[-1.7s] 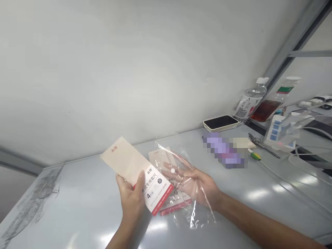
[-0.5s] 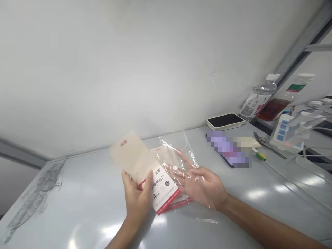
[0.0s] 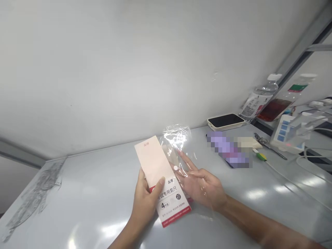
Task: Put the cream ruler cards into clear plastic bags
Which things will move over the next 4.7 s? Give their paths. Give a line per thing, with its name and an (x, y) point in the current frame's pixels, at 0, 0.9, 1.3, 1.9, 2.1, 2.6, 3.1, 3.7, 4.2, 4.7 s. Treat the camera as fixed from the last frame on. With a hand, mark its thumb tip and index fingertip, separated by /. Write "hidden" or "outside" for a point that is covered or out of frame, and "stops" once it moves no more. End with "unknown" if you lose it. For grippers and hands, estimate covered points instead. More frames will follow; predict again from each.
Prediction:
cream ruler card: (161, 180) (164, 183) (166, 177) (170, 178) (169, 176) (177, 179) (176, 180) (177, 184) (173, 187) (169, 180)
clear plastic snap bag: (187, 172) (189, 176) (185, 173) (185, 173) (184, 173) (178, 178) (176, 179) (177, 182) (173, 185) (169, 179)
left hand: (165, 177)/(157, 166) (168, 180)/(162, 165) (160, 173)/(165, 167) (163, 177)/(170, 174) (165, 178)/(171, 183) (165, 177)/(165, 183) (169, 188)/(164, 197) (168, 186)/(169, 191) (167, 181)/(166, 188) (154, 170)/(153, 175)
right hand: (190, 170)/(176, 151) (190, 174)/(174, 155) (186, 168)/(176, 166) (180, 171)/(175, 171) (180, 170)/(174, 171) (177, 178)/(170, 176) (175, 183)/(170, 183) (177, 193)/(169, 194) (174, 192)/(172, 195) (181, 171)/(181, 168)

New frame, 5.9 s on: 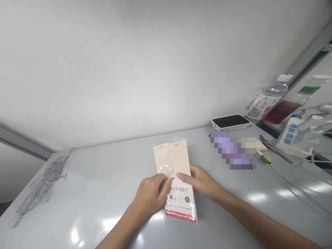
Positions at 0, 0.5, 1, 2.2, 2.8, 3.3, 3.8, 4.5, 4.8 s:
cream ruler card: (179, 180) (180, 187) (182, 195) (181, 191) (179, 183) (164, 170) (138, 169) stops
cream ruler card: (163, 165) (163, 165) (163, 165) (163, 165) (163, 165) (163, 165) (163, 165) (177, 170) (180, 175)
clear plastic snap bag: (179, 178) (180, 186) (182, 194) (182, 191) (180, 181) (185, 164) (200, 160) stops
clear plastic snap bag: (163, 165) (163, 165) (163, 165) (163, 165) (163, 165) (163, 165) (163, 165) (177, 169) (180, 173)
left hand: (168, 181)/(167, 190) (168, 187)/(170, 189) (170, 192)/(167, 200) (171, 188)/(169, 194) unknown
right hand: (178, 173)/(175, 176) (180, 186)/(177, 193) (183, 191)/(189, 198) (184, 188)/(188, 196) (181, 180)/(174, 175) (186, 166)/(188, 166) (198, 158)/(205, 153) (180, 170)/(179, 165) (181, 179)/(181, 184)

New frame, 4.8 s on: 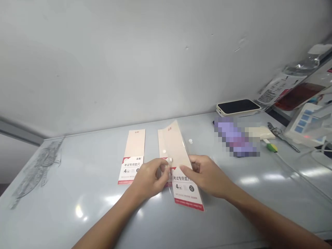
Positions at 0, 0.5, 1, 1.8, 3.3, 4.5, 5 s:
cream ruler card: (180, 166) (182, 178) (183, 179) (182, 180) (158, 156) (137, 152) (137, 152)
cream ruler card: (163, 152) (163, 152) (163, 152) (163, 152) (163, 152) (163, 152) (179, 165)
clear plastic snap bag: (180, 165) (182, 176) (183, 177) (181, 179) (187, 152) (202, 149) (202, 149)
clear plastic snap bag: (163, 152) (163, 152) (163, 152) (163, 152) (163, 152) (163, 152) (179, 164)
left hand: (169, 169)/(170, 171) (174, 176)/(172, 182) (173, 176)/(170, 184) (173, 176)/(171, 185) (147, 150)/(145, 159) (153, 156)/(150, 166) (170, 170)/(168, 171)
right hand: (180, 168)/(179, 173) (184, 177)/(190, 185) (188, 182)/(187, 187) (188, 183)/(190, 187) (187, 152)/(186, 155) (186, 155)/(188, 154) unknown

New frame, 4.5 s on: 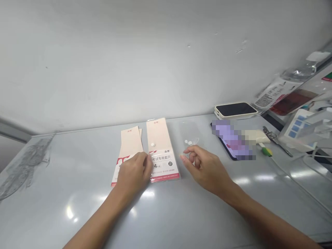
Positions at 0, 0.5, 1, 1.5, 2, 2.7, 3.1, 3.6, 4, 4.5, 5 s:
cream ruler card: (161, 149) (176, 168) (178, 184) (179, 193) (179, 192) (179, 195) (180, 191) (178, 191) (178, 174) (173, 158) (137, 154)
clear plastic snap bag: (161, 149) (176, 166) (178, 182) (179, 191) (179, 191) (179, 193) (180, 190) (178, 190) (178, 172) (174, 155) (201, 149)
left hand: (149, 158)/(146, 168) (166, 173)/(164, 174) (167, 182)/(161, 192) (166, 184)/(167, 193) (170, 185)/(170, 194) (168, 185)/(166, 194) (171, 181)/(167, 196) (166, 183)/(165, 192) (162, 169)/(159, 170) (160, 162)/(161, 170) (125, 152)/(123, 158)

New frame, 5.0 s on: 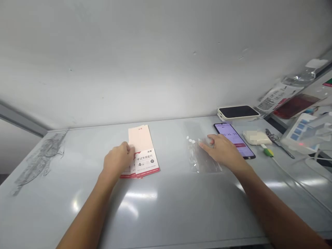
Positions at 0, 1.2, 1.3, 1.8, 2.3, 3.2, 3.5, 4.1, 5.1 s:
cream ruler card: (143, 150) (140, 153) (138, 153) (137, 147) (141, 141) (159, 148) (161, 151) (165, 155) (158, 162)
clear plastic snap bag: (204, 147) (204, 146) (204, 146) (203, 148) (207, 147) (193, 158) (192, 156) (194, 152) (200, 149)
left hand: (132, 147)/(130, 153) (145, 159)/(131, 158) (144, 159)/(130, 158) (139, 152)/(127, 146) (144, 147)/(142, 145) (160, 153)/(161, 149) (162, 153)/(163, 154) (162, 156)/(165, 155) (157, 157)/(157, 164)
right hand: (202, 142)/(206, 138) (198, 147)/(208, 147) (198, 147)/(207, 145) (198, 150)/(209, 147) (202, 140)/(214, 146) (195, 155)/(194, 151) (196, 154)/(188, 138) (198, 153)/(188, 134) (208, 145)/(199, 126)

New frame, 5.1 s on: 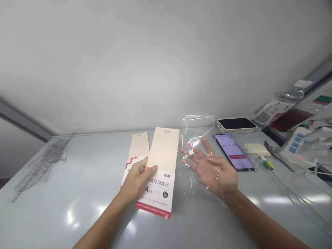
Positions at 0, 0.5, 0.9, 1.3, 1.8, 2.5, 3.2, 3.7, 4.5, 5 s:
cream ruler card: (160, 171) (164, 172) (163, 165) (164, 165) (169, 163) (179, 178) (175, 176) (177, 171) (177, 173) (174, 171)
clear plastic snap bag: (201, 159) (197, 160) (192, 170) (189, 172) (187, 165) (183, 176) (176, 174) (177, 169) (177, 171) (175, 169)
left hand: (160, 166)/(159, 173) (163, 171)/(164, 175) (160, 165)/(161, 169) (161, 166)/(158, 172) (163, 166)/(168, 172) (169, 172)/(165, 161) (164, 168)/(155, 175) (161, 169)/(161, 178) (170, 175)/(174, 182) (168, 170)/(166, 180)
right hand: (208, 156)/(199, 136) (204, 158)/(193, 141) (192, 163)/(179, 148) (189, 167)/(177, 152) (187, 166)/(177, 156) (183, 166)/(174, 167) (176, 179)/(170, 176) (178, 175)/(174, 176) (179, 183)/(175, 183) (179, 175)/(176, 177)

